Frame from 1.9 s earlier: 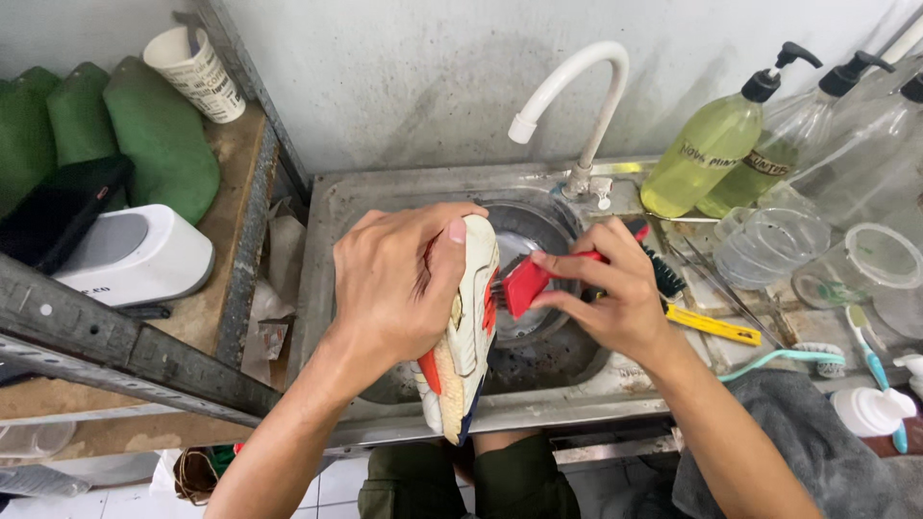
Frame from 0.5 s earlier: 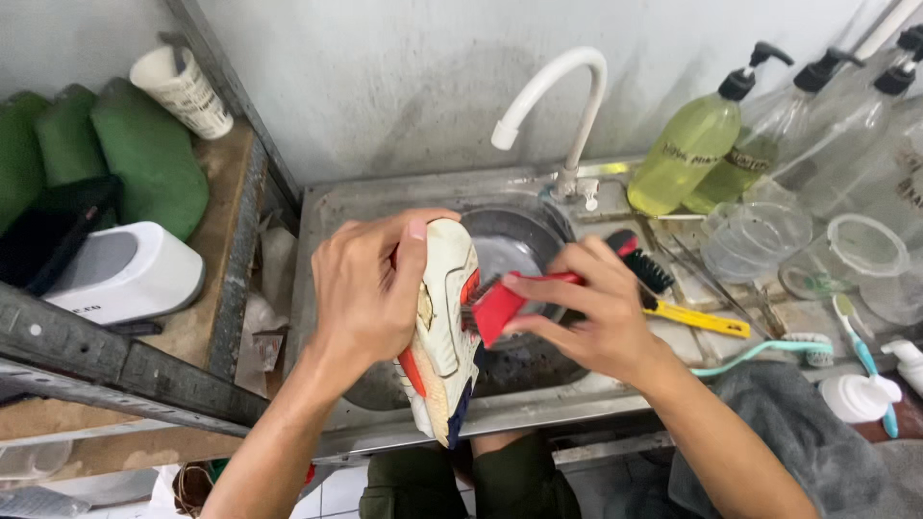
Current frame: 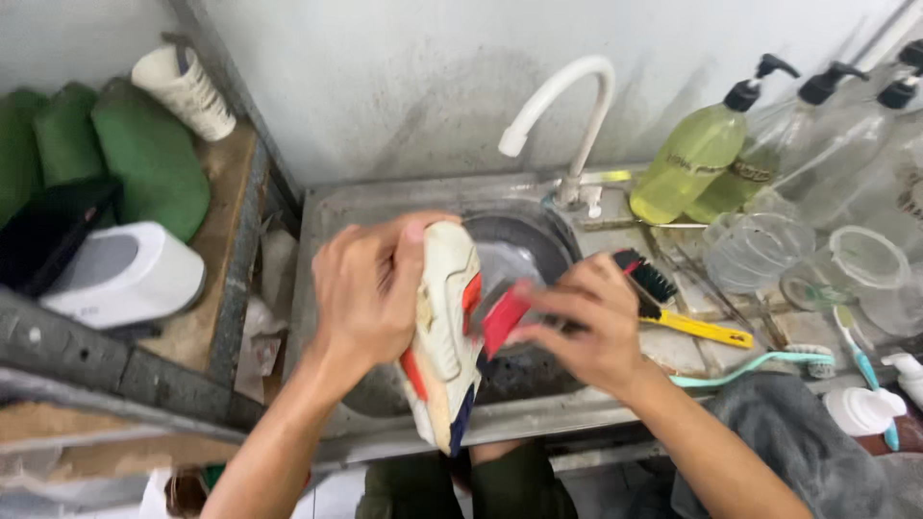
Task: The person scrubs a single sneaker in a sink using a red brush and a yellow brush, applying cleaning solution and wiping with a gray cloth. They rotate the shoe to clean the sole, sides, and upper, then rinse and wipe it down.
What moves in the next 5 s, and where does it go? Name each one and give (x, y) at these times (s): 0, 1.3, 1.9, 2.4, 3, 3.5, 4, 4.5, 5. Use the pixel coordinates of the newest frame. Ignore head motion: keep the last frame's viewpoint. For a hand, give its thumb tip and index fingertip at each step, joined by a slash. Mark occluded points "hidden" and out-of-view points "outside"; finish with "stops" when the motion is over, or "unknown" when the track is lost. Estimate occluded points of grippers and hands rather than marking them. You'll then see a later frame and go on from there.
white sneaker with orange and navy sole: (444, 334) (433, 345) (410, 327) (414, 330) (426, 334) (436, 331) stops
red brush: (534, 301) (547, 279) (466, 327) (492, 289) (505, 304) (521, 306) (495, 333) (534, 289) (529, 276)
left hand: (413, 238)/(457, 236) (395, 249)/(451, 237) (371, 225)/(430, 221) (370, 230)/(429, 224) (390, 233)/(445, 225) (411, 241)/(455, 228) (413, 235)/(460, 224) (397, 246)/(450, 233) (405, 240)/(452, 228)
right hand: (508, 333)/(520, 303) (532, 298)/(539, 278) (477, 355)/(483, 316) (503, 310)/(517, 271) (514, 321)/(526, 287) (513, 322)/(527, 294) (485, 376)/(493, 331) (509, 322)/(527, 289) (519, 306)/(529, 276)

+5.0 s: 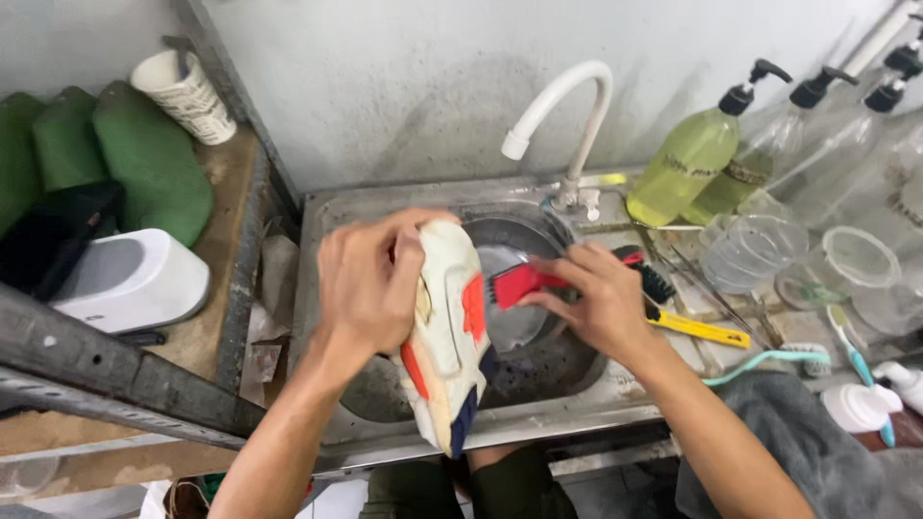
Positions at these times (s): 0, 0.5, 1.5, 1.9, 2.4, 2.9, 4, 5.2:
white sneaker with orange and navy sole: (447, 334) (460, 334) (454, 339) (447, 347) (479, 352) (549, 373) (495, 384) (482, 358)
red brush: (545, 277) (543, 298) (536, 298) (528, 321) (545, 320) stops
gray cloth: (790, 447) (790, 447) (790, 447) (790, 447) (790, 447) (802, 473) (541, 411) (525, 441)
left hand: (414, 243)/(460, 231) (445, 255)/(477, 235) (426, 257)/(464, 240) (429, 255)/(475, 240) (488, 254)/(534, 274) (564, 250)/(603, 272) (497, 294)/(553, 286) (474, 276)/(524, 275)
right hand: (523, 308)/(533, 278) (516, 334)/(524, 294) (513, 325)/(530, 293) (532, 328)/(521, 312) (758, 470)/(807, 412) (851, 454)/(880, 450) (556, 319)/(561, 326) (520, 367)/(515, 360)

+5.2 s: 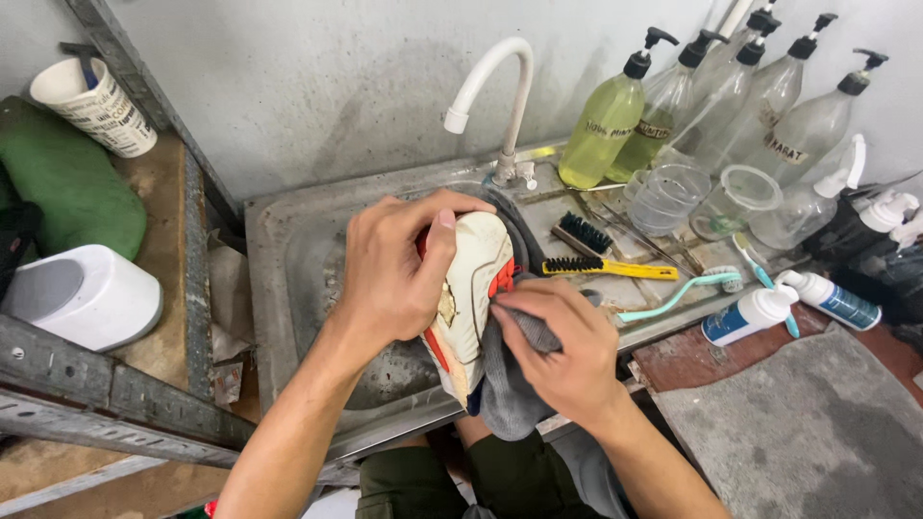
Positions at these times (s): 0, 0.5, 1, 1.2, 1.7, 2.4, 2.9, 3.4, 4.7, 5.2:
white sneaker with orange and navy sole: (467, 303) (466, 311) (475, 309) (473, 314) (475, 308) (471, 309) (430, 294) (408, 264) (397, 282) (399, 281)
red brush: (510, 275) (510, 275) (510, 275) (510, 275) (510, 275) (510, 275) (510, 275) hidden (469, 286) (479, 243)
gray cloth: (515, 372) (511, 381) (533, 375) (545, 345) (540, 344) (539, 363) (575, 372) (766, 410) hidden hidden
left hand: (448, 228)/(492, 223) (453, 236)/(488, 224) (455, 235)/(496, 223) (451, 234)/(498, 225) (457, 240)/(502, 230) (446, 238)/(489, 223) (380, 202)/(433, 201) (292, 169)/(363, 158) (363, 157)/(418, 173) (369, 165)/(429, 182)
right hand: (499, 311)/(494, 305) (510, 296)/(505, 294) (507, 301)/(506, 298) (520, 271)/(522, 266) (508, 337)/(506, 327) (516, 314)/(513, 306) (599, 293)/(594, 280) (792, 349)/(825, 335) (482, 305)/(469, 279) (483, 261)/(479, 250)

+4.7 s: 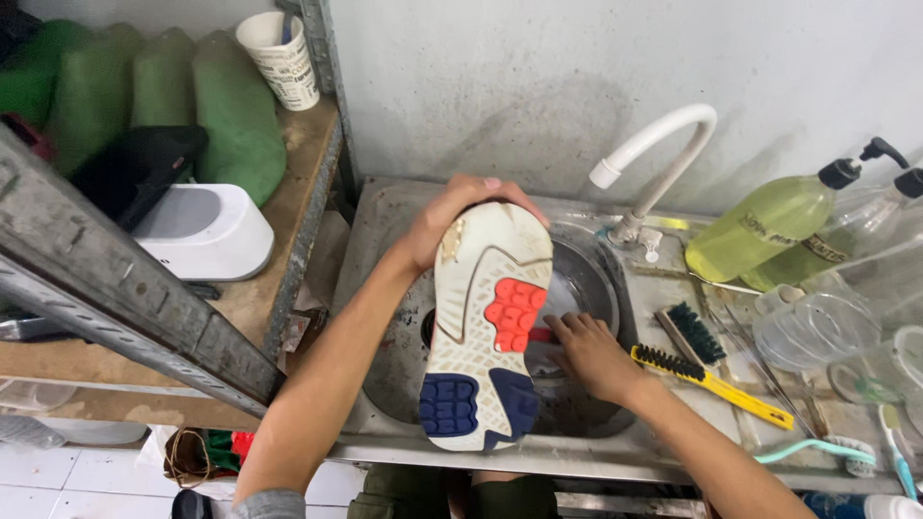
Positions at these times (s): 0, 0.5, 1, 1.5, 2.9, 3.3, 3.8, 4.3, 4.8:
white sneaker with orange and navy sole: (486, 326) (492, 331) (514, 335) (534, 350) (519, 339) (495, 329) (489, 344) (515, 344) (488, 319)
red brush: (545, 334) (576, 299) (676, 259) (668, 295) (615, 328) (620, 328) (558, 344) (678, 352) (711, 417)
left hand: (503, 189)/(550, 221) (508, 203)/(561, 238) (530, 207)/(573, 250) (576, 237)/(601, 263) (556, 207)/(563, 254) (506, 192)/(478, 243) (525, 197)/(486, 258) (547, 213)/(494, 266) (431, 182)/(503, 202)
right hand: (552, 361)/(548, 328) (573, 321)/(573, 307) (695, 286)/(698, 273) (687, 261)/(706, 298) (630, 295)/(656, 317) (632, 291)/(665, 339) (566, 354)/(561, 343) (708, 388)/(712, 364) (756, 467)/(743, 434)

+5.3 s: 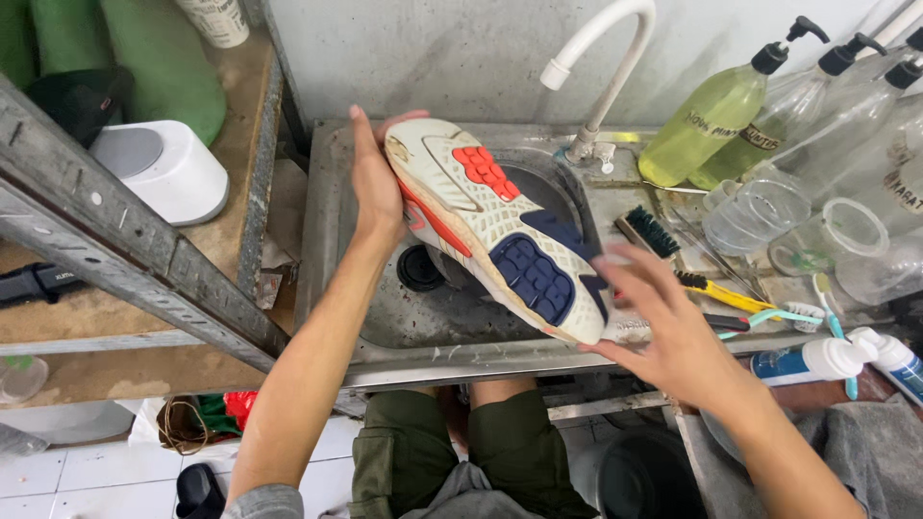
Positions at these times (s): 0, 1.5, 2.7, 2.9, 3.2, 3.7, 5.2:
white sneaker with orange and navy sole: (493, 231) (534, 231) (569, 218) (569, 236) (572, 228) (497, 211) (472, 227)
white foam pump bottle with blue label: (808, 363) (808, 363) (808, 363) (808, 363) (808, 363) (808, 363) (571, 237)
left hand: (351, 118)/(430, 123) (542, 247)/(542, 230) (486, 220)/(495, 237) (512, 288)/(540, 264) (498, 181)/(530, 198) (498, 181)/(499, 167) (498, 214)/(485, 196)
right hand: (586, 354)/(596, 271) (636, 212)/(622, 233) (651, 175)/(662, 119) (646, 178)/(643, 135) (563, 304)/(652, 191) (819, 337)/(904, 291) (554, 263)/(558, 205)

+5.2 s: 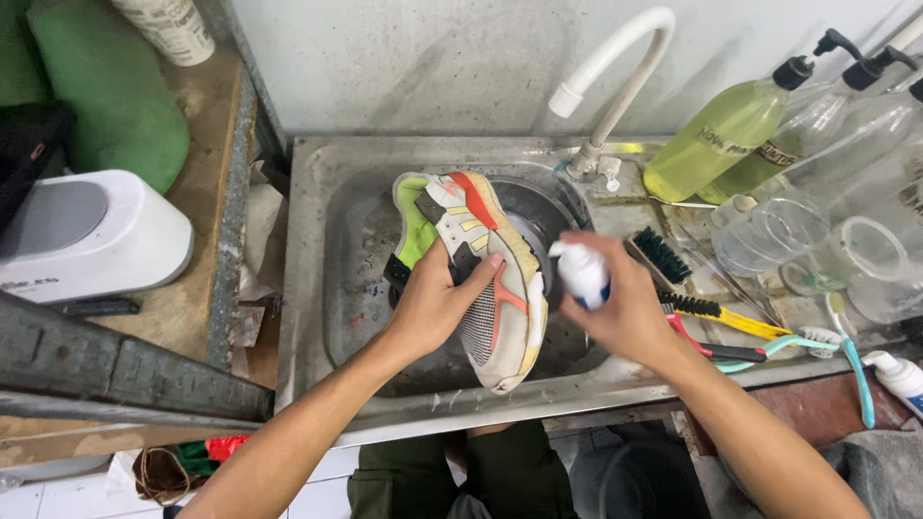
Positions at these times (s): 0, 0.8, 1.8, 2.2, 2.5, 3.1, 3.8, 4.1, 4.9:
white sneaker with orange and navy sole: (476, 274) (486, 268) (431, 271) (431, 271) (431, 265) (440, 266) (444, 267) (461, 271) (479, 270)
yellow brush: (728, 317) (728, 317) (564, 323) (555, 276) (577, 231) (579, 259) (551, 292) (589, 229) (559, 260)
white foam pump bottle with blue label: (583, 275) (662, 184) stops
left hand: (505, 262)/(489, 236) (498, 270)/(485, 243) (448, 284)/(444, 275) (446, 282)/(442, 264) (453, 282)/(446, 270) (462, 287)/(458, 263) (464, 301)/(463, 280) (482, 309)/(490, 286) (490, 325)/(505, 316)
right hand: (565, 304)/(569, 243) (717, 275)/(725, 269) (516, 412)/(507, 333) (498, 337)/(517, 294) (505, 306)/(531, 275) (510, 318)/(542, 286) (497, 353)/(518, 319) (518, 314)/(542, 272) (520, 358)/(525, 302)

